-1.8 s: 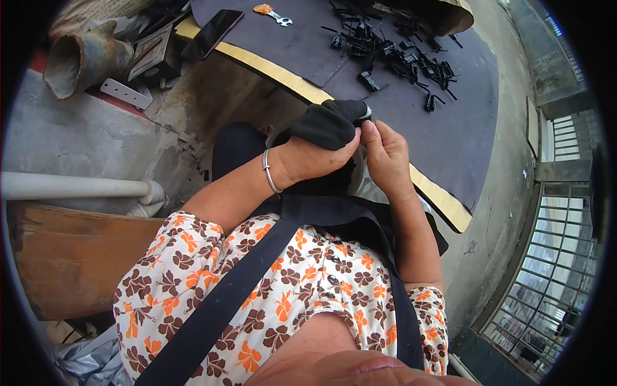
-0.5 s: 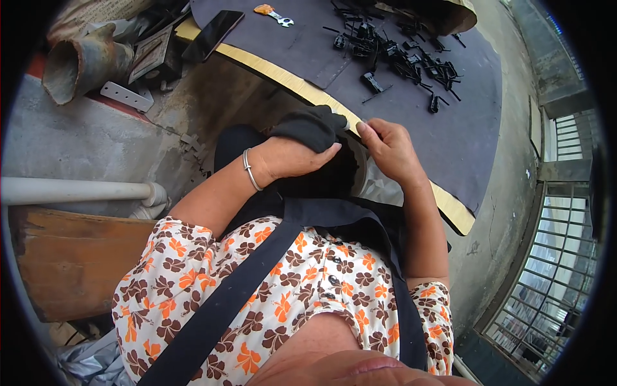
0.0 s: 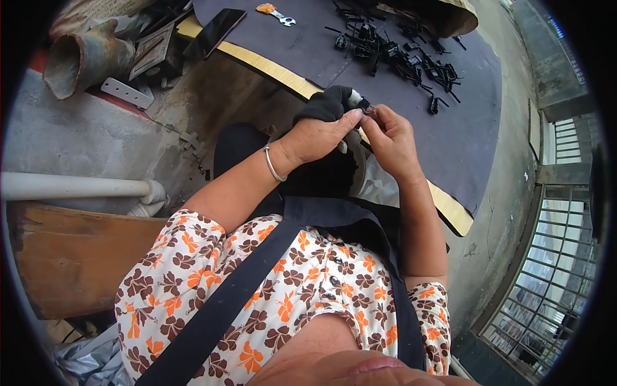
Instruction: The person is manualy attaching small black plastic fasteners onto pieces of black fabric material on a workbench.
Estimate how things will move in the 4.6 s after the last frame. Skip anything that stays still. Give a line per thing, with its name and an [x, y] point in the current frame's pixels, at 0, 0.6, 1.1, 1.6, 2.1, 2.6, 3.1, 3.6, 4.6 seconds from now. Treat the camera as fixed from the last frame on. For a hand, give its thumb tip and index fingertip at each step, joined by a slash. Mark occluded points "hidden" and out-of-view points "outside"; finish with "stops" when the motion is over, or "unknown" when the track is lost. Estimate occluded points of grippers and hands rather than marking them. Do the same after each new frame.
black plastic part with prongs: [363, 105] [370, 124] [372, 125] [368, 126] [364, 128] hidden hidden hidden hidden
black plastic part with prongs: [434, 104] [434, 104] [434, 104] [434, 104] [434, 104] [417, 111] [375, 132] [368, 127] [366, 128]
thin metal tool: [369, 113] hidden hidden [381, 130] [385, 131] [388, 131] [392, 132] [388, 133] [380, 133]
left hand: [358, 111]/[358, 104] [366, 136]/[366, 128] [368, 133]/[371, 116] [366, 135]/[379, 115] [362, 146]/[365, 134] [344, 120]/[351, 110] [369, 135]/[376, 125] [365, 136]/[365, 123] [364, 138]/[373, 123]
right hand: [365, 117]/[367, 120] [377, 128]/[379, 140] [372, 131]/[363, 138] [370, 136]/[371, 138] [361, 135]/[355, 145] [414, 120]/[425, 115] [383, 137]/[389, 130] [374, 129]/[374, 138] [375, 137]/[378, 140]

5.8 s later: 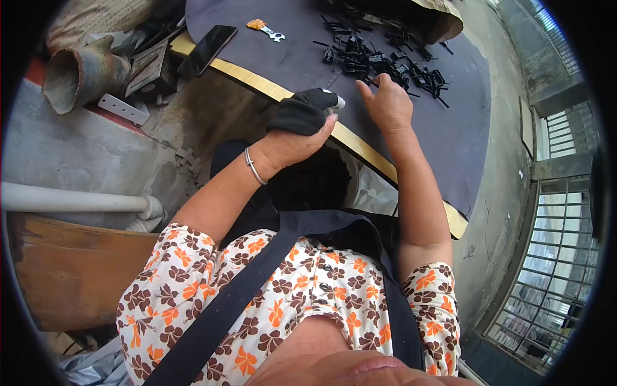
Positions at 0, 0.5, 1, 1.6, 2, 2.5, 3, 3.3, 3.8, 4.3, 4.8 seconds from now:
black plastic part with prongs: hidden [400, 117] [403, 160] [371, 164] [362, 160] [364, 156] [353, 145] [348, 149] [357, 159] hidden hidden
black plastic part with prongs: hidden hidden [379, 148] [379, 148] [379, 148] [379, 148] [379, 148] [379, 148] [379, 148] [379, 149] [371, 176]
bunch of black plastic parts: [355, 56] [380, 71] [386, 123] [376, 114] stops
left hand: [332, 115]/[338, 101] [381, 62]/[361, 64] [396, 101]/[401, 83] [367, 174]/[370, 160] [359, 169]/[362, 156] [361, 168]/[364, 157] [355, 157]/[353, 148] [349, 154]/[352, 144] [355, 171]/[363, 155] [338, 160]/[340, 150] [363, 185]/[368, 172]
right hand: [359, 82]/[379, 82] [393, 116]/[398, 114] [399, 166]/[404, 157] [366, 173]/[376, 172] [366, 166]/[367, 173] [369, 164]/[356, 175] [368, 162]/[362, 161] [367, 168]/[366, 163] [361, 165]/[359, 176] [371, 151]/[383, 152] [371, 174]/[376, 165]

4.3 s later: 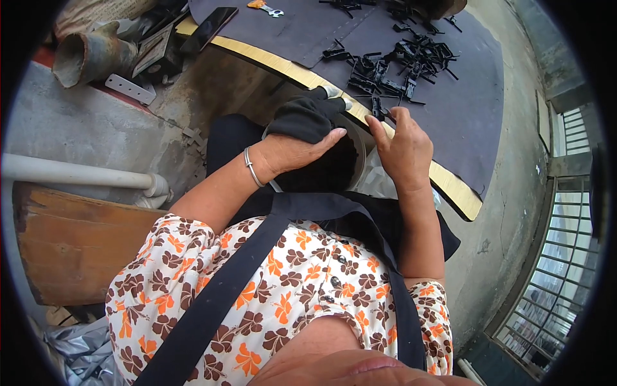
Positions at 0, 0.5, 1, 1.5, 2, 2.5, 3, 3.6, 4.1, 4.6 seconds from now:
black plastic part with prongs: [379, 109] [368, 133] [367, 120] [369, 120] [354, 114] [363, 120] hidden hidden hidden hidden
black plastic part with prongs: [361, 85] [361, 85] [361, 85] [361, 85] [361, 85] [361, 85] [365, 83] [380, 104] [376, 113] [365, 100]
left hand: [337, 124]/[340, 115] [363, 148]/[369, 137] [363, 131]/[364, 123] [361, 132]/[360, 126] [354, 120]/[360, 109] [360, 132]/[365, 124] [354, 93]/[354, 83] [373, 112]/[372, 104] [370, 125]/[373, 114] [365, 113]/[367, 98]
right hand: [373, 116]/[387, 118] [372, 138]/[378, 129] [373, 123]/[376, 135] [366, 121]/[361, 135] [369, 133]/[371, 129] [363, 127]/[359, 142] [380, 119]/[381, 140] [366, 128]/[379, 129] [378, 123]/[376, 131] [375, 120]/[374, 116]

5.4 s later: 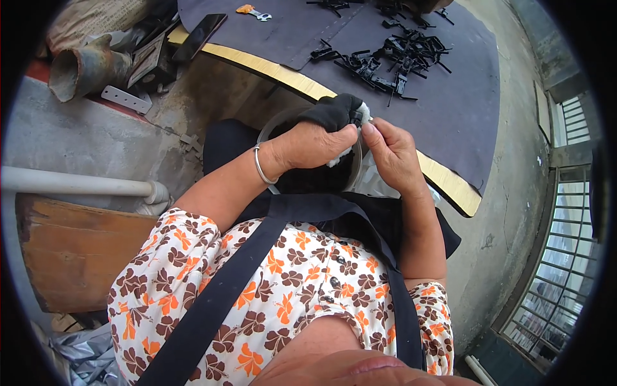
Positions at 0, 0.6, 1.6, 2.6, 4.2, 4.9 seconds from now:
black plastic part with prongs: hidden hidden [393, 108] [363, 106] [357, 117] [356, 128]
left hand: [354, 128]/[362, 118] [346, 132]/[351, 124] [351, 108]/[353, 114] [360, 111]/[365, 99] [351, 122]/[362, 105] [359, 147]/[366, 139]
right hand: [364, 126]/[366, 138] [355, 124]/[355, 149] [399, 124]/[400, 121] [360, 145]/[368, 134] [374, 137]/[373, 129] [359, 135]/[373, 138]

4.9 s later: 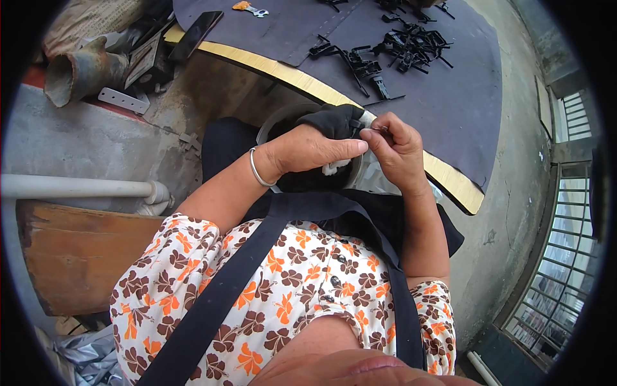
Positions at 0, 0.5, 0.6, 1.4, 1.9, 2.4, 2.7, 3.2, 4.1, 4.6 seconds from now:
black plastic part with prongs: [381, 89] [381, 89] [381, 89] [371, 103] [373, 114] [364, 113] [354, 108] [358, 118] hidden hidden
black plastic part with prongs: hidden hidden hidden hidden hidden hidden hidden hidden [364, 78] [356, 101]
thin metal tool: hidden hidden hidden [388, 126] [384, 118] [381, 119] [379, 120] [376, 121] [366, 130] [361, 135]
left hand: [361, 145]/[367, 136] [353, 134]/[359, 127] [354, 136]/[355, 132] [346, 104]/[355, 107] [363, 119]/[367, 111] [358, 124]/[363, 110] [355, 117]/[354, 107] [356, 131]/[367, 117] [334, 116]/[330, 105] [343, 92]/[355, 95]
right hand: [360, 133]/[375, 135] [360, 131]/[365, 143] [355, 128]/[359, 142] [380, 125]/[382, 120] [368, 118]/[376, 124] [363, 117]/[357, 128] [365, 119]/[360, 119] [363, 127]/[367, 120] [371, 93]/[381, 93] [361, 133]/[363, 129]

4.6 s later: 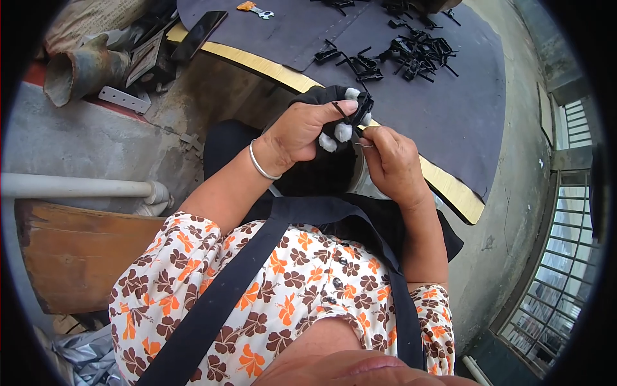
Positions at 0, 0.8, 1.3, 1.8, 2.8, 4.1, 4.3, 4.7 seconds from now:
black plastic part with prongs: [361, 109] [366, 129] [365, 120] [354, 108] [355, 116] hidden hidden hidden
black plastic part with prongs: [370, 75] [370, 75] [370, 75] [370, 75] [370, 75] [367, 114] [363, 113] [360, 101]
thin metal tool: [364, 144] [384, 129] hidden hidden hidden hidden hidden hidden
left hand: [348, 100]/[359, 103] [362, 134]/[367, 119] [363, 133]/[365, 116] [361, 124]/[360, 105] [354, 127]/[364, 114] [360, 125]/[365, 111] [358, 121]/[365, 104] [360, 114]/[359, 102]
right hand: [365, 141]/[367, 137] [374, 127]/[382, 126] [372, 125]/[373, 139] [372, 126]/[367, 128] [361, 129]/[363, 140] [370, 116]/[375, 129] [365, 119]/[367, 133] [369, 117]/[365, 117]

